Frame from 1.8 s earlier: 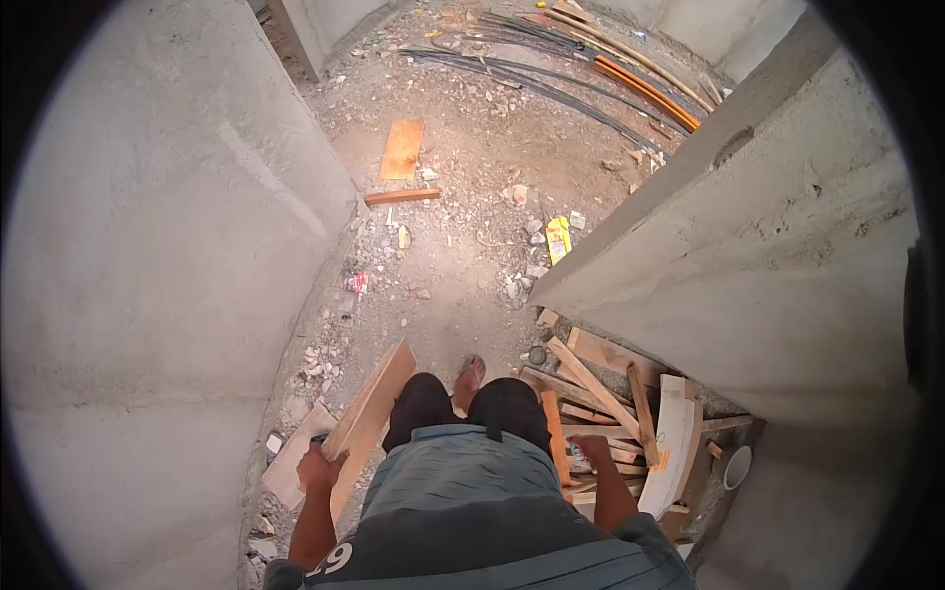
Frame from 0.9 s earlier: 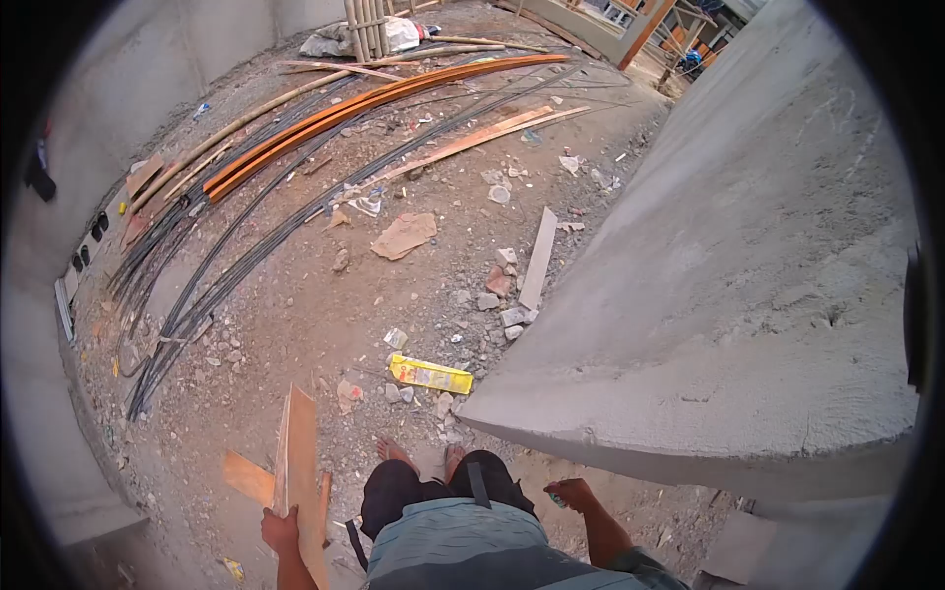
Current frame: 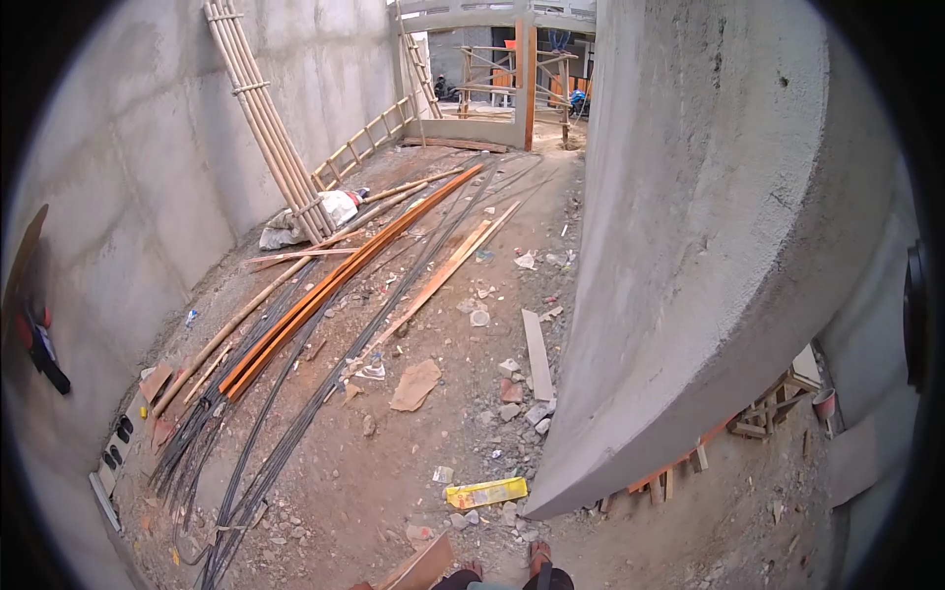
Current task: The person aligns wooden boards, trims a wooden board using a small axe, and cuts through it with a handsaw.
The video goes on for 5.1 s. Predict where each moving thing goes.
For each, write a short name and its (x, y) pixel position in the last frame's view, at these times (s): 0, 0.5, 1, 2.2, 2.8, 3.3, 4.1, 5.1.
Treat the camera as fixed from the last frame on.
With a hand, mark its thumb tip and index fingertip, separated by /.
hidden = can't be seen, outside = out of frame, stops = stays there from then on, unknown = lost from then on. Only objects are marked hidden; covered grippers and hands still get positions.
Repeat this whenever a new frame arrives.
wide orange-brown plywood board: (424, 568) (413, 570) (456, 555) (445, 575) outside outside outside (684, 577)
narrow pale wooden batten: hidden hidden hidden hidden outside outside outside (709, 581)
small axe with wooden handle: (623, 401) (623, 401) (623, 401) (623, 401) (623, 401) (623, 401) (623, 401) (675, 394)
pink tape measure: (597, 577) (572, 589) outside outside outside stops
left hand: outside/(370, 586) outside/(366, 588) (409, 575)/(387, 559) outside/(389, 580) outside outside/(691, 589) (714, 459)/(706, 460) (712, 415)/(711, 404)
right hand: (595, 583)/outside outside outside outside outside outside outside (710, 566)/(702, 581)

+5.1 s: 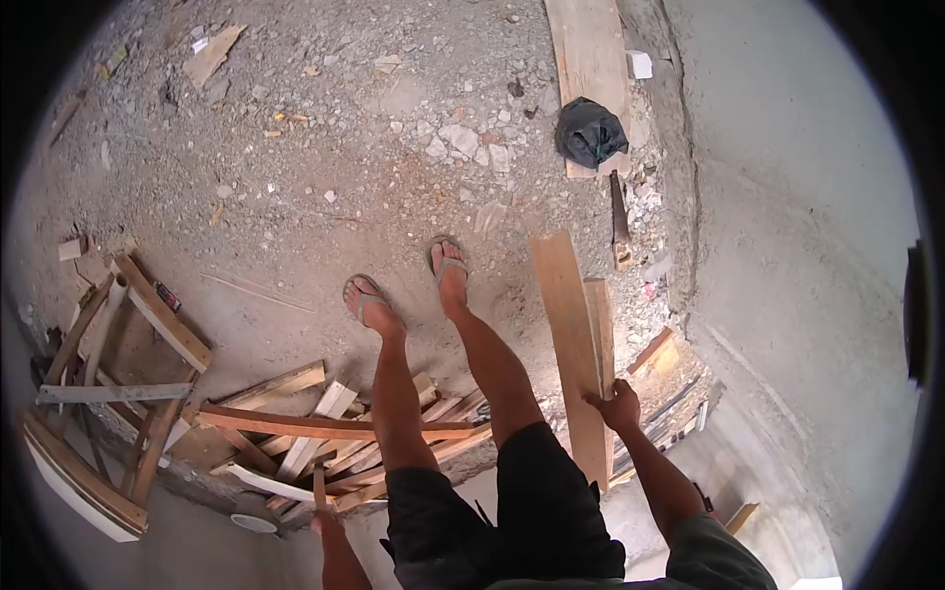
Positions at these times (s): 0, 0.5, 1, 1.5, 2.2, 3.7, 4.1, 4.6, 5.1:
wide orange-brown plywood board: (573, 361) (542, 287) (571, 261) (571, 261) (537, 257) (583, 295) (544, 261) stops
narrow pale wooden batten: (601, 361) (599, 278) (653, 255) (606, 254) (581, 263) (554, 202) (570, 249) stops
small axe with wooden handle: (320, 491) (195, 431) (570, 215) (523, 342) (530, 347) stops
left hand: (322, 503)/(315, 512) (213, 472)/(203, 478) (578, 220)/(581, 208) (571, 211)/(594, 211) (556, 221)/(569, 215) (578, 185)/(574, 179) (552, 182)/(549, 179) stops
right hand: (584, 398)/(609, 389) (585, 316)/(603, 301) (617, 259)/(596, 239) (546, 325)/(552, 340) (545, 260)/(556, 258) (606, 330)/(607, 328) (551, 300)/(550, 296) stops

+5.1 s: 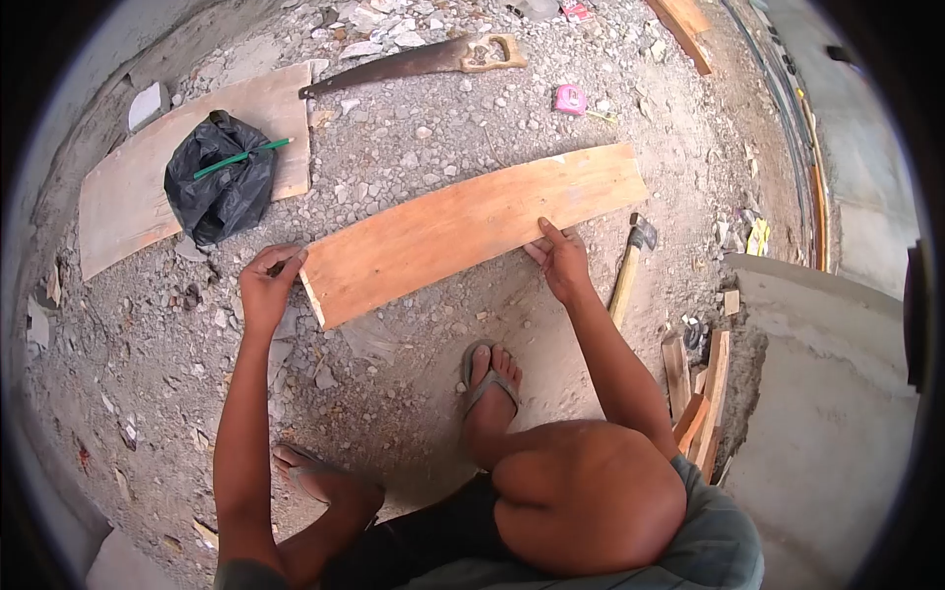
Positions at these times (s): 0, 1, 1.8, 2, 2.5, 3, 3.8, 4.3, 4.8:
wide orange-brown plywood board: (480, 227) (472, 228) stops
narrow pale wooden batten: (448, 189) (440, 195) (440, 195) (440, 195) (440, 195) (433, 197) (447, 189) (436, 192) (555, 154)
small axe with wooden handle: (629, 270) (629, 270) (628, 278) (633, 267) (613, 220) (470, 166) (464, 156) stops
left hand: (300, 257)/(300, 252) (203, 202)/(207, 194) (208, 206)/(206, 207) (210, 199)/(206, 200) (257, 206)/(251, 186) (293, 255)/(287, 240) (297, 281)/(299, 273) (282, 264)/(277, 253) (295, 243)/(300, 241)
right hand: (543, 220)/(541, 216) (540, 244)/(525, 263) (621, 267)/(626, 270) (625, 260)/(631, 261) (579, 221)/(590, 220) (469, 205)/(480, 181) (462, 192)/(474, 178) stops

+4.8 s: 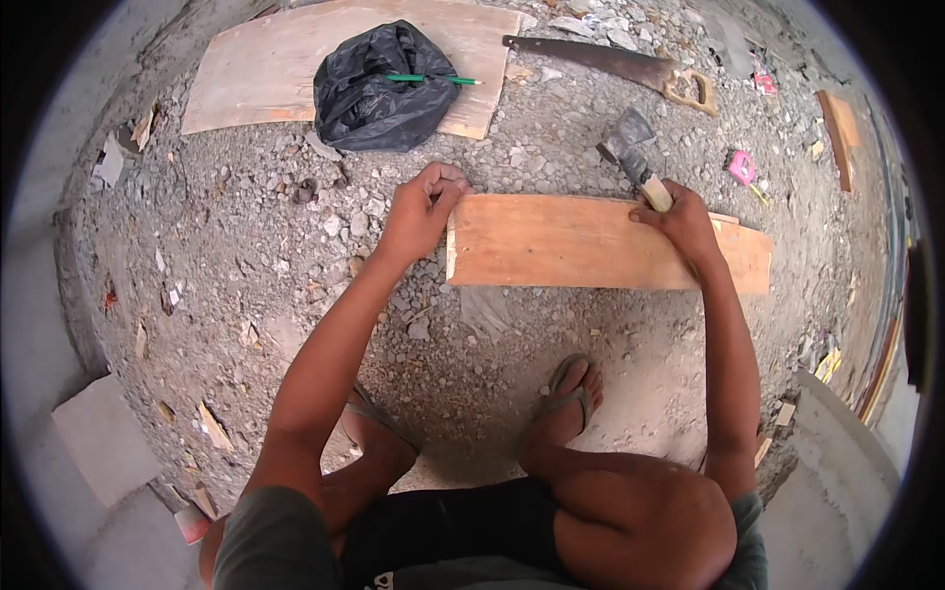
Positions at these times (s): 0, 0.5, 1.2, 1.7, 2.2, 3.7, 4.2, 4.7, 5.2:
narrow pale wooden batten: (723, 218) (667, 214) stops
small axe with wooden handle: (647, 180) (647, 183) (649, 183) (585, 258) (530, 260) (587, 259) (638, 297) (577, 291) (526, 275)
left hand: (460, 186)/(463, 185) (466, 204)/(467, 191) (464, 209)/(460, 189) (468, 210)/(456, 183) (466, 212)/(454, 186) (455, 203)/(455, 197) stops
right hand: (635, 214)/(650, 203) (634, 214)/(648, 200) (635, 216)/(650, 198) (575, 291)/(589, 262) (534, 293)/(547, 258) (543, 315)/(558, 281) (544, 319)/(560, 293) (540, 320)/(549, 304) (543, 310)/(555, 295)

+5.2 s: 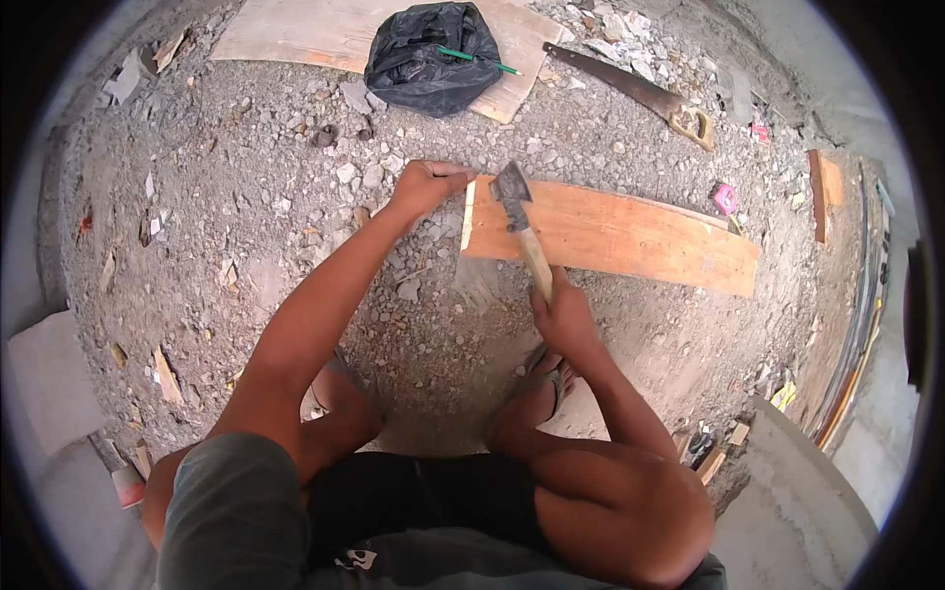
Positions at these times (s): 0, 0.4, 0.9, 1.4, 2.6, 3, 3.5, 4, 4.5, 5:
wide orange-brown plywood board: (613, 233) (613, 232) (610, 230) (619, 231) (549, 236) (546, 233) (546, 229) (551, 224) (555, 226) (552, 232)
narrow pale wooden batten: (672, 208) (672, 208) (672, 208) (672, 208) hidden (555, 178) (562, 173) (574, 172) (577, 172) hidden
small axe with wooden handle: (530, 248) (527, 242) (545, 244) (568, 312) stops
small metal nail: hidden hidden hidden hidden hidden hidden (618, 206) (625, 222) (633, 220) (647, 221)
left hand: (472, 176)/(471, 174) (471, 177)/(471, 176) (468, 176)/(473, 175) (438, 72)/(439, 66) (556, 117)/(552, 116) (599, 207)/(598, 204) (618, 207)/(619, 203) (622, 221)/(626, 218) (629, 220)/(639, 215) (643, 221)/(649, 213)
right hand: (541, 282)/(553, 271) (539, 288)/(551, 274) (537, 287)/(553, 278) (593, 331)/(605, 312) (611, 291)/(630, 215) (628, 301)/(649, 227) (632, 292)/(639, 220) (639, 274)/(661, 224) (653, 243)/(653, 228) (652, 238)/(650, 223)

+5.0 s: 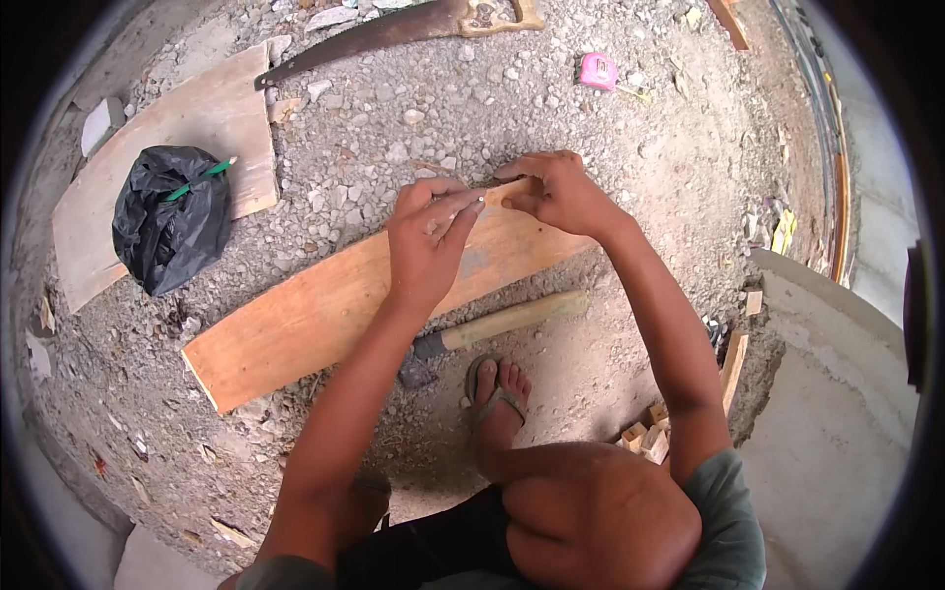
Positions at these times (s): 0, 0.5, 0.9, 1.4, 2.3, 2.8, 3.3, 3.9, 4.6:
wide orange-brown plywood board: (381, 292) (382, 294) (381, 294) (377, 302) (373, 297) (372, 296) (376, 297) (378, 289) (345, 317)
small axe with wooden handle: (483, 327) (483, 327) (478, 335) (566, 286) (573, 278) (609, 293) (521, 276) (660, 251) (511, 317)
left hand: (473, 207)/(475, 190) (479, 213)/(481, 201) (483, 214)/(481, 208) (483, 218)/(482, 213) (479, 219)/(478, 209) (445, 218)/(435, 211) (447, 214)/(434, 208) (444, 216)/(434, 211) (305, 200)/(302, 196)
right hand: (511, 203)/(500, 183) (511, 195)/(513, 167) (483, 354)/(468, 329) (545, 308)/(550, 283) (548, 290)/(553, 261) (553, 304)/(564, 280) (526, 302)/(532, 290) (593, 303)/(590, 298) (489, 365)/(501, 351)

